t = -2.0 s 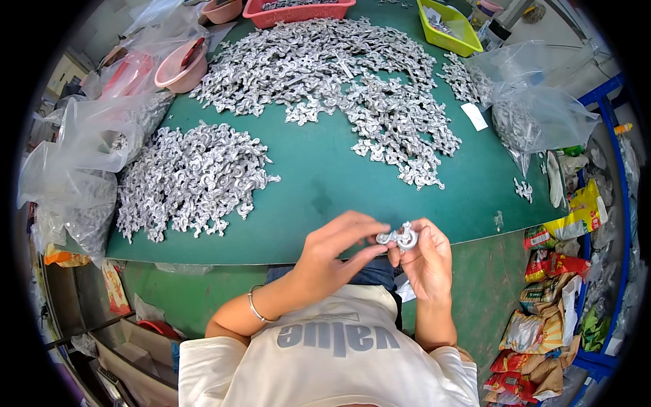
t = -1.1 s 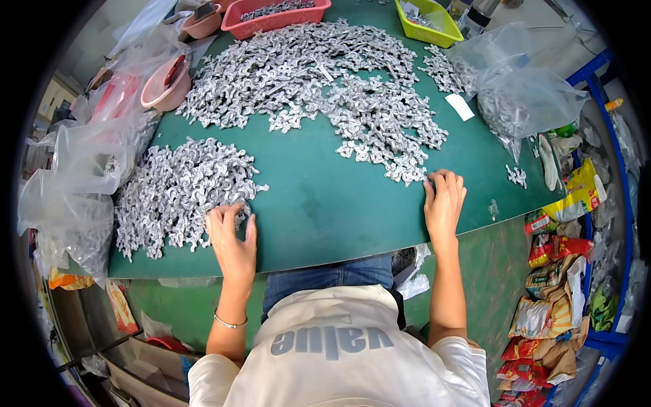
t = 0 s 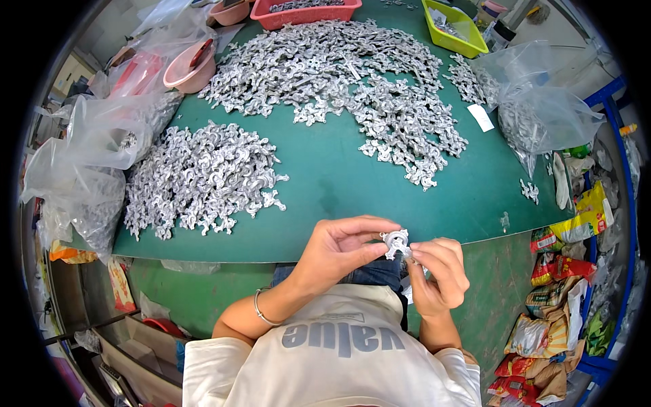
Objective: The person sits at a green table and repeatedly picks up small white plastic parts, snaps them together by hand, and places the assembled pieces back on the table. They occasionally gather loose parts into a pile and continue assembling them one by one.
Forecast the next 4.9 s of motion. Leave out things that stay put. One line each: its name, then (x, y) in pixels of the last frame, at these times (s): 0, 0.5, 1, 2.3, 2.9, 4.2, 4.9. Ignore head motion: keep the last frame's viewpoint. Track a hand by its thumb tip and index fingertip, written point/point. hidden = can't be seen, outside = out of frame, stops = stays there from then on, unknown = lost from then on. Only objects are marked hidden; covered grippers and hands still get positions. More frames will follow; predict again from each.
small silver-white hooked part: (397, 243) (400, 248) (410, 257) (419, 272) (418, 276) (418, 273) hidden
left hand: (383, 249)/(393, 228) (386, 252)/(397, 228) (395, 256)/(408, 231) (407, 280)/(425, 242) (408, 287)/(422, 246) (407, 283)/(420, 240) (391, 234)/(396, 216)
right hand: (405, 255)/(416, 250) (403, 261)/(419, 254) (399, 286)/(424, 272) (446, 272)/(429, 239) (441, 284)/(426, 249) (437, 275)/(429, 250) (453, 191)/(449, 186)

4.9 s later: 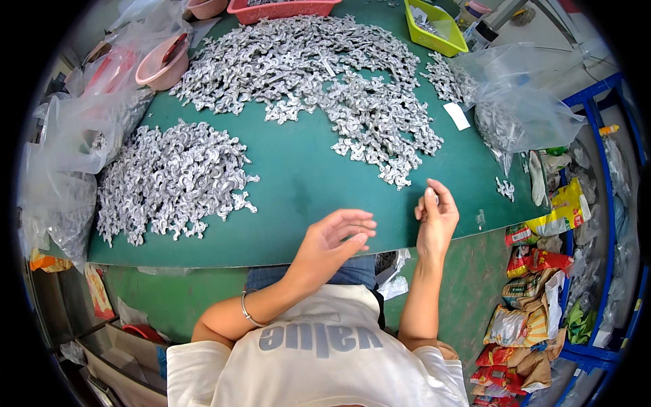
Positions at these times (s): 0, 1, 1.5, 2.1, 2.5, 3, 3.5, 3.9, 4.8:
small silver-white hooked part: (402, 181) (383, 226) (381, 240) (379, 243) (379, 246) (380, 252) (297, 202) (243, 182) hidden
small silver-white hooked part: hidden (388, 177) (388, 177) (388, 177) (388, 177) (388, 177) (388, 177) (399, 179) (366, 246)
left hand: (366, 236)/(369, 218) (372, 240)/(380, 219) (364, 234)/(377, 235) (362, 237)/(375, 228) (361, 245)/(371, 224) (364, 247)/(376, 230) (287, 201)/(295, 183) (254, 201)/(262, 179) (350, 244)/(356, 227)
right hand: (428, 190)/(424, 186) (409, 222)/(402, 199) (402, 229)/(404, 225) (387, 257)/(395, 248) (386, 265)/(394, 255) (381, 273)/(392, 267) (397, 212)/(416, 191) (408, 186)/(414, 179) (377, 257)/(387, 242)

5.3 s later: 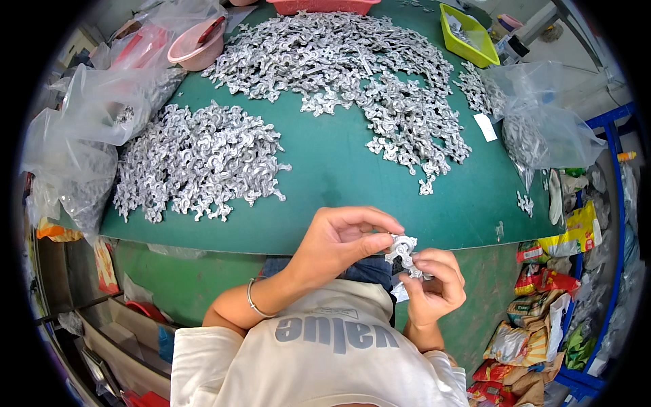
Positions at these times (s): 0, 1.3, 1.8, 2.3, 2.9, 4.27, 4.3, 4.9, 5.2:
small silver-white hooked part: (403, 252) (392, 264) (392, 264) (393, 263) (393, 274) (427, 259) stops
left hand: (388, 241)/(396, 231) (403, 247)/(414, 239) (403, 246)/(415, 238) (402, 245)/(415, 238) (410, 253)/(423, 235) (406, 290)/(416, 226) (406, 290)/(416, 226) (410, 301)/(417, 219) (410, 303)/(416, 220)
right hand: (395, 272)/(417, 261) (383, 289)/(415, 282) (383, 287)/(415, 282) (384, 288)/(413, 281) (431, 268)/(428, 258) (443, 263)/(433, 246) (443, 263)/(433, 247) (445, 261)/(431, 245) (444, 256)/(428, 242)

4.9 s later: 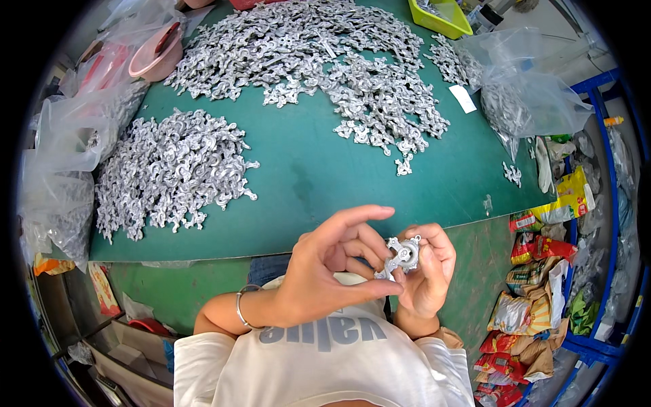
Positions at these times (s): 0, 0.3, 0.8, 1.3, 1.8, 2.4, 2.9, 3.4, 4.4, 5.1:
small silver-white hooked part: (401, 255) (401, 254) (403, 248) (439, 202) hidden hidden hidden hidden hidden hidden
small silver-white hooked part: (404, 165) (404, 165) (404, 165) (404, 165) (407, 179) (390, 223) (392, 224) (421, 204) hidden hidden
small silver-white hooked part: hidden hidden hidden hidden hidden hidden hidden (408, 146) (403, 142) (369, 195)
left hand: (392, 295)/(390, 206) (392, 297)/(388, 207) (395, 289)/(390, 202) (371, 246)/(379, 209) (362, 234)/(369, 205) (366, 239)/(373, 218) (363, 233)/(374, 235) (370, 234)/(371, 219) (359, 226)/(366, 218) (350, 210)/(352, 182)
right hand: (427, 248)/(410, 231) (426, 243)/(407, 229) (427, 238)/(412, 225) (448, 178)/(445, 174) (420, 174)/(414, 179) (411, 208)/(402, 214) (414, 209)/(404, 221) (443, 177)/(434, 187) (394, 138)/(400, 132) (396, 192)/(386, 201)

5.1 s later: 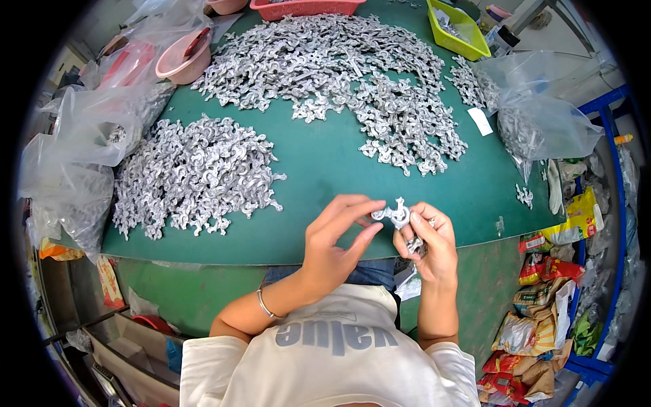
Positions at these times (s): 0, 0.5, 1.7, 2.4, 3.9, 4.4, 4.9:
small silver-white hooked part: (394, 214) (399, 233) (439, 284) hidden hidden hidden hidden
small silver-white hooked part: hidden hidden hidden hidden (416, 224) (418, 235) (421, 244)
left hand: (375, 227)/(378, 201) (376, 242)/(378, 231) (376, 242)/(382, 237) (380, 176)/(383, 147) (396, 232)/(406, 216) (398, 247)/(405, 229) (400, 256)/(407, 239)
right hand: (417, 212)/(408, 219) (420, 223)/(408, 240) (444, 268)/(439, 278) (479, 261)/(485, 258) (427, 228)/(413, 225) (437, 232)/(425, 227) (438, 238)/(426, 236)

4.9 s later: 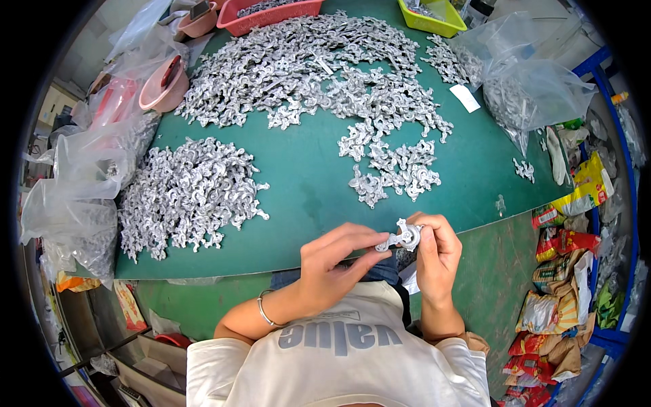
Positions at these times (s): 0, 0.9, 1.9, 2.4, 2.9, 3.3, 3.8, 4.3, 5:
small silver-white hooked part: (402, 237) (407, 256) (410, 263) (411, 266) (409, 266) (402, 255) (399, 238) hidden hidden
small silver-white hooked part: hidden hidden hidden hidden hidden (428, 177) (428, 177) (430, 179) (394, 228)
left hand: (381, 252)/(384, 234) (393, 285)/(389, 261) (399, 297)/(395, 268) (396, 297)/(392, 273) (391, 295)/(390, 270) (383, 276)/(383, 260) (380, 247)/(388, 250) (387, 258)/(394, 244) (380, 232)/(387, 207)
right hand: (421, 229)/(409, 228) (428, 238)/(410, 245) (428, 235)/(410, 250) (432, 244)/(413, 255) unknown

